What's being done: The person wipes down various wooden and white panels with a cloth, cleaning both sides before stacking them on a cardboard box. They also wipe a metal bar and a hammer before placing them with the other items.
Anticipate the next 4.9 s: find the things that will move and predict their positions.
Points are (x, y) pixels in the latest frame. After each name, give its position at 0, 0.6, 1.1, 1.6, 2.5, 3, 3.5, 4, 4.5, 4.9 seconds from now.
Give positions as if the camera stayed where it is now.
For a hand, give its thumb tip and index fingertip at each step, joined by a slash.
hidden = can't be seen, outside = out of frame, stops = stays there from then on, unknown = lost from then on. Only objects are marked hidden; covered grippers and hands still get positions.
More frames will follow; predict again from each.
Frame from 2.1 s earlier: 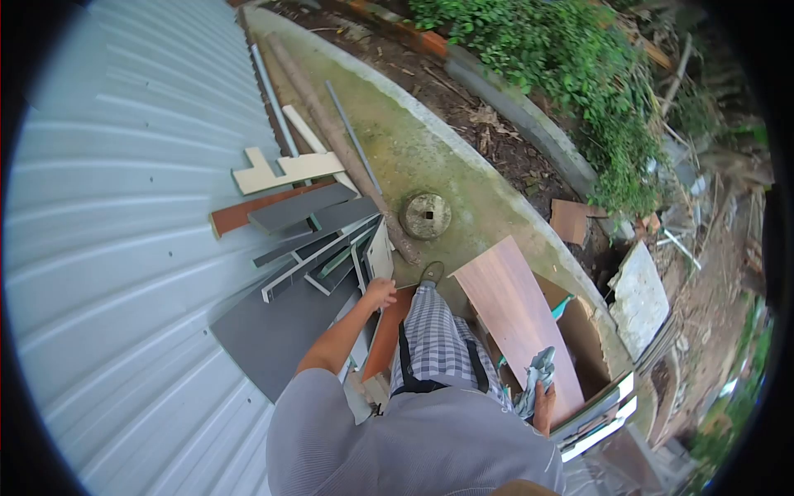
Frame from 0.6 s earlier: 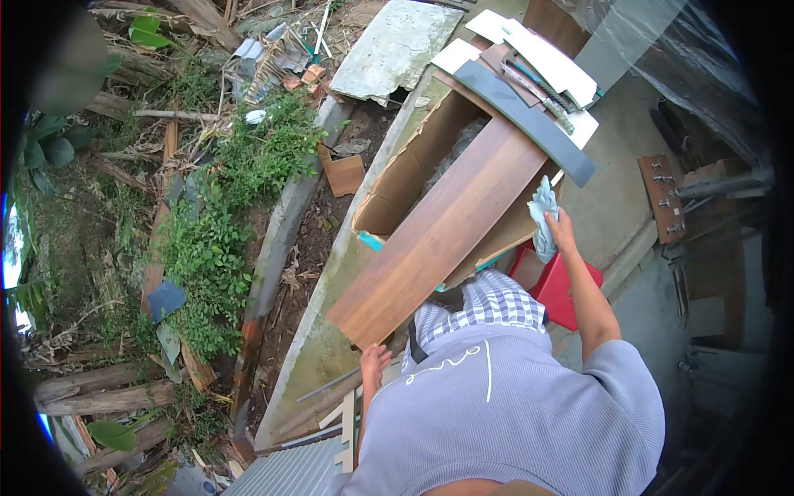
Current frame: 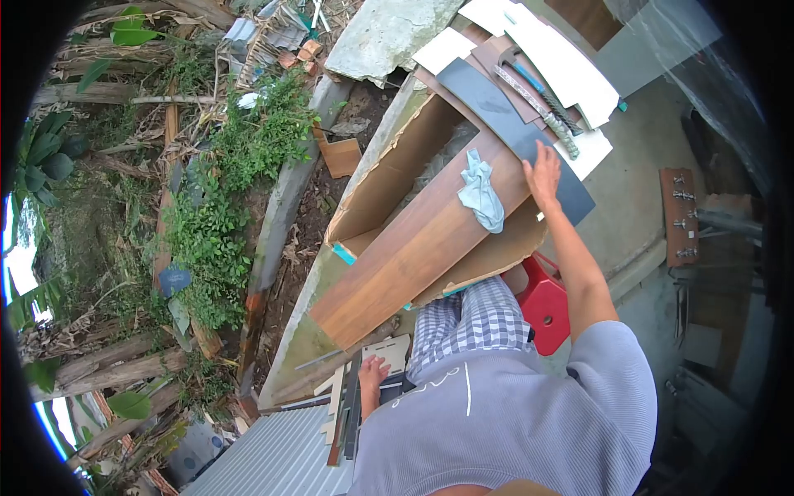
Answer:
blue-handled hammer: (531, 82) (528, 79) (525, 78) (500, 91) (484, 152) stops
metal bar with wrapped grip: (537, 107) (527, 96) (522, 100) (502, 116) (476, 174) (472, 169) (472, 170) (489, 172) (500, 161) (511, 179)
left hand: (376, 357)/(374, 354) (393, 381)/(392, 380) (391, 375)/(390, 374) (396, 367)/(395, 364) (386, 373)/(385, 368) (392, 369)/(392, 365) (386, 361)/(386, 357) (389, 357)/(388, 354) (389, 354)/(387, 350) (391, 350)/(390, 348)
right hand: (528, 164)/(540, 142) (558, 131)/(568, 112) (556, 127)/(565, 115) (531, 155)/(541, 138) (509, 205)/(518, 190) (513, 194)/(504, 177) (506, 190)/(506, 184) (503, 198)/(504, 186) (519, 190)/(521, 178) (567, 166)/(575, 166)

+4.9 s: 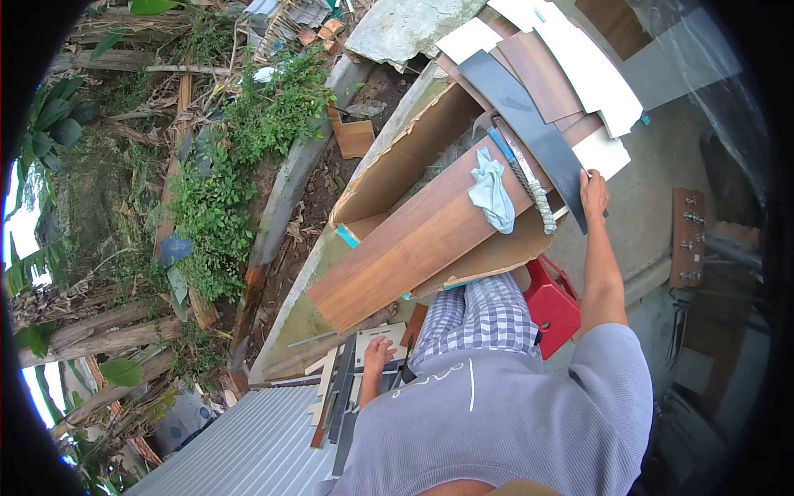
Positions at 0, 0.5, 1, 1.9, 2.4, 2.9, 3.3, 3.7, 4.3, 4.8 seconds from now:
light blue cloth: (491, 191) (491, 191) (491, 191) (491, 191) (489, 196) (242, 343) (412, 204) (346, 274) (424, 212) (410, 219)
long dark grey panel: (537, 133) (530, 139) (505, 157) (361, 231) (345, 293) (360, 274) (348, 295) (346, 303) (350, 298) (352, 294)
left hand: (386, 340)/(385, 337) (390, 334)/(389, 331) (397, 316)/(397, 310) (324, 321)/(327, 310) (264, 358)/(271, 350) (257, 350)/(272, 326) (254, 360)/(277, 333) (261, 362)/(282, 336) (261, 364)/(277, 334) (270, 353)/(282, 330)
right hand: (584, 172)/(592, 173) (586, 181)/(585, 194) (549, 215)/(546, 225) (442, 235)/(447, 211) (491, 208)/(491, 191) (288, 350)/(256, 340) (434, 228)/(430, 213) (362, 291)/(354, 276) (434, 231)/(432, 213) (426, 240)/(424, 226)

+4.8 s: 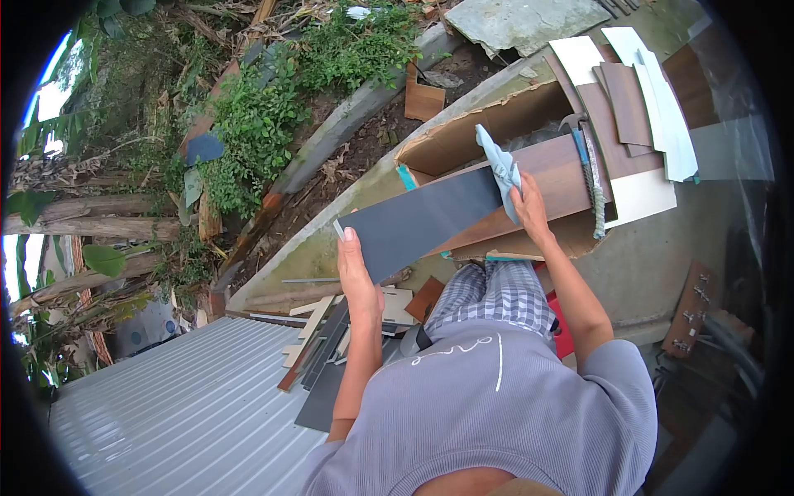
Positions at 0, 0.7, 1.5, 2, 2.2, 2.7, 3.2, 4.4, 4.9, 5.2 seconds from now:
light blue cloth: (501, 169) (458, 178) (553, 196) (626, 120) (588, 83) (568, 182) (590, 176) (533, 145) (568, 172) (542, 124)
long dark grey panel: (426, 217) (421, 220) (505, 161) (576, 142) (616, 177) (598, 154) (596, 200) (579, 179) (608, 200) (625, 213)
left hand: (345, 232)/(359, 216) (349, 226)/(359, 215) (474, 147)/(457, 135) (563, 124)/(550, 90) (567, 119)/(548, 87) (573, 125)/(548, 93) (583, 229)/(566, 165) (544, 174)/(524, 72) unknown
right hand: (514, 190)/(515, 178) (474, 195)/(475, 171) (562, 200)/(557, 195) (609, 161)/(616, 137) (574, 151)/(601, 118) (566, 189)/(568, 187) (593, 188)/(591, 183) (542, 169)/(535, 165) (572, 169)/(567, 166) (554, 146)/(543, 135)

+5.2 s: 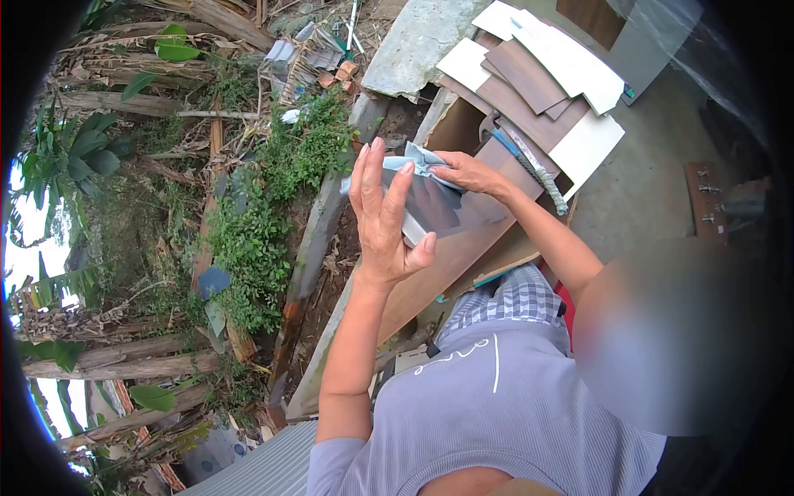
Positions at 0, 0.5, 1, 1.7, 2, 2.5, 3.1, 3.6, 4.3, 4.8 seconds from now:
light blue cloth: (416, 161) (489, 189) (430, 77) (477, 173) (413, 127) (473, 170) (470, 87) (471, 175) (430, 229) (421, 264)
long dark grey panel: (440, 208) (418, 198) (452, 157) (413, 148) (412, 149) (416, 126) (432, 87) (422, 118) (291, 394) (276, 477)
left hand: (439, 230)/(409, 161) (457, 242)/(411, 177) (434, 113)/(396, 98) (365, 113)/(358, 122) (357, 111)/(344, 98) (369, 73)/(350, 67) (401, 16)/(385, 22) (372, 34)/(360, 41) (288, 376)/(291, 368) (300, 488)/(304, 483)
right hand: (436, 171)/(429, 167) (505, 193)/(506, 186) (466, 121)/(467, 96) (471, 169)/(474, 157) (413, 154)/(417, 128) (464, 164)/(473, 150) (465, 122)/(471, 110) (463, 175)/(479, 160) (428, 221)/(422, 227) (417, 252)/(413, 255)

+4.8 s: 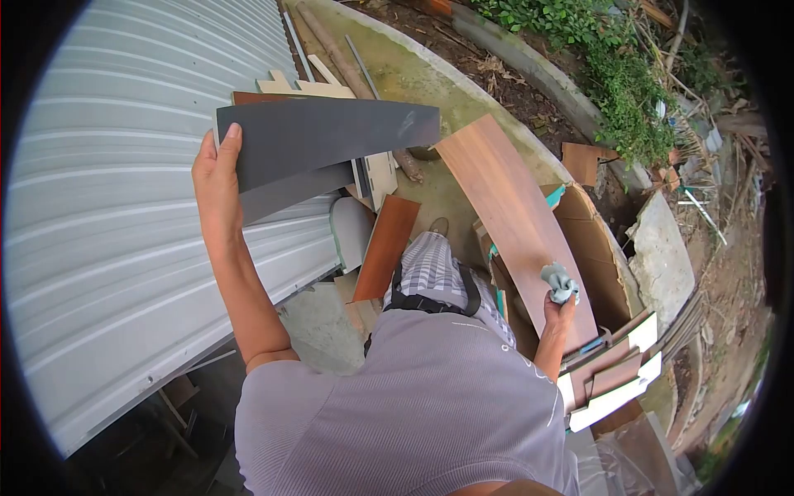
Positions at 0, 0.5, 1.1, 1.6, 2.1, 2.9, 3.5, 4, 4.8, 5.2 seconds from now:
light blue cloth: (560, 284) (555, 294) (557, 304) (542, 292) (535, 354) (569, 421) (543, 431) (555, 446) (612, 413) (610, 417)
long dark grey panel: (329, 135) (367, 166) (381, 186) (376, 185) (387, 191) stops
left hand: (237, 126)/(247, 123) (339, 151)/(333, 154) (362, 179)/(355, 177) (354, 183)/(350, 180) (407, 178)/(404, 175) (531, 281)/(523, 271) (491, 266)/(485, 262) (576, 291)/(571, 286) (598, 405)/(589, 401) (606, 407)/(599, 402)
right hand: (573, 289)/(570, 281) (571, 301)/(567, 294) (571, 308)/(568, 303) (556, 295)/(550, 292) (537, 360)/(536, 357) (570, 422)/(569, 420) (541, 436)/(542, 435) (556, 453)/(554, 451) (601, 416)/(609, 418) (599, 424)/(605, 422)

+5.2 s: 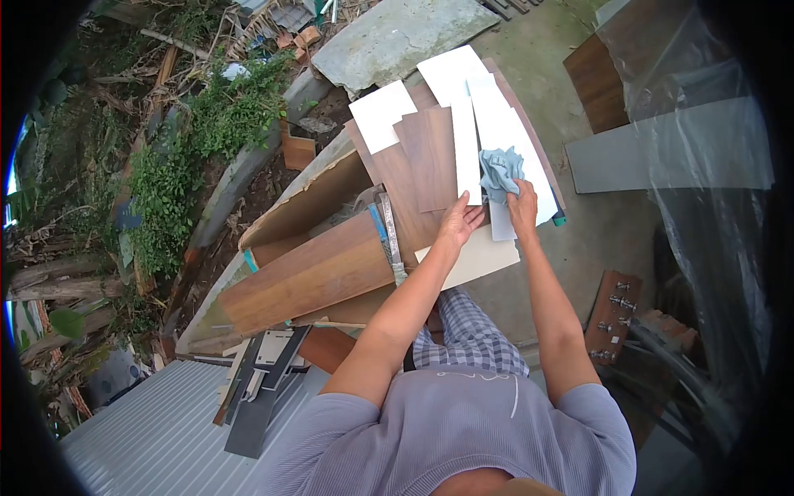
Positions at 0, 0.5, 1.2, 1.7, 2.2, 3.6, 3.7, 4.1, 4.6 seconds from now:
light blue cloth: (500, 171) (424, 170) (353, 209) (380, 261) (350, 309) (541, 238) (550, 245) (577, 265) (465, 210)
short cream strip with green edge: (466, 151) (428, 184) (381, 197) (349, 248) (278, 289) (267, 291) stops
long narrow white panel: (499, 139) (508, 156) (508, 156) (508, 156) (508, 156) (508, 156) (508, 156) (497, 156) (483, 222)
left hand: (468, 191)/(470, 196) (408, 226)/(411, 219) (370, 261)/(382, 249) (354, 253)/(342, 248) (280, 279)/(272, 286) (443, 256)/(441, 250) (484, 246)/(476, 239) (501, 231)/(496, 231) (449, 295)/(451, 288)
right hand: (510, 197)/(512, 180) (435, 213)/(424, 191) (408, 198)/(383, 197) (376, 281)/(375, 257) (352, 310)/(355, 298) (549, 248)/(550, 243) (562, 256)/(564, 250) (584, 271)/(585, 262) (484, 245)/(475, 225)

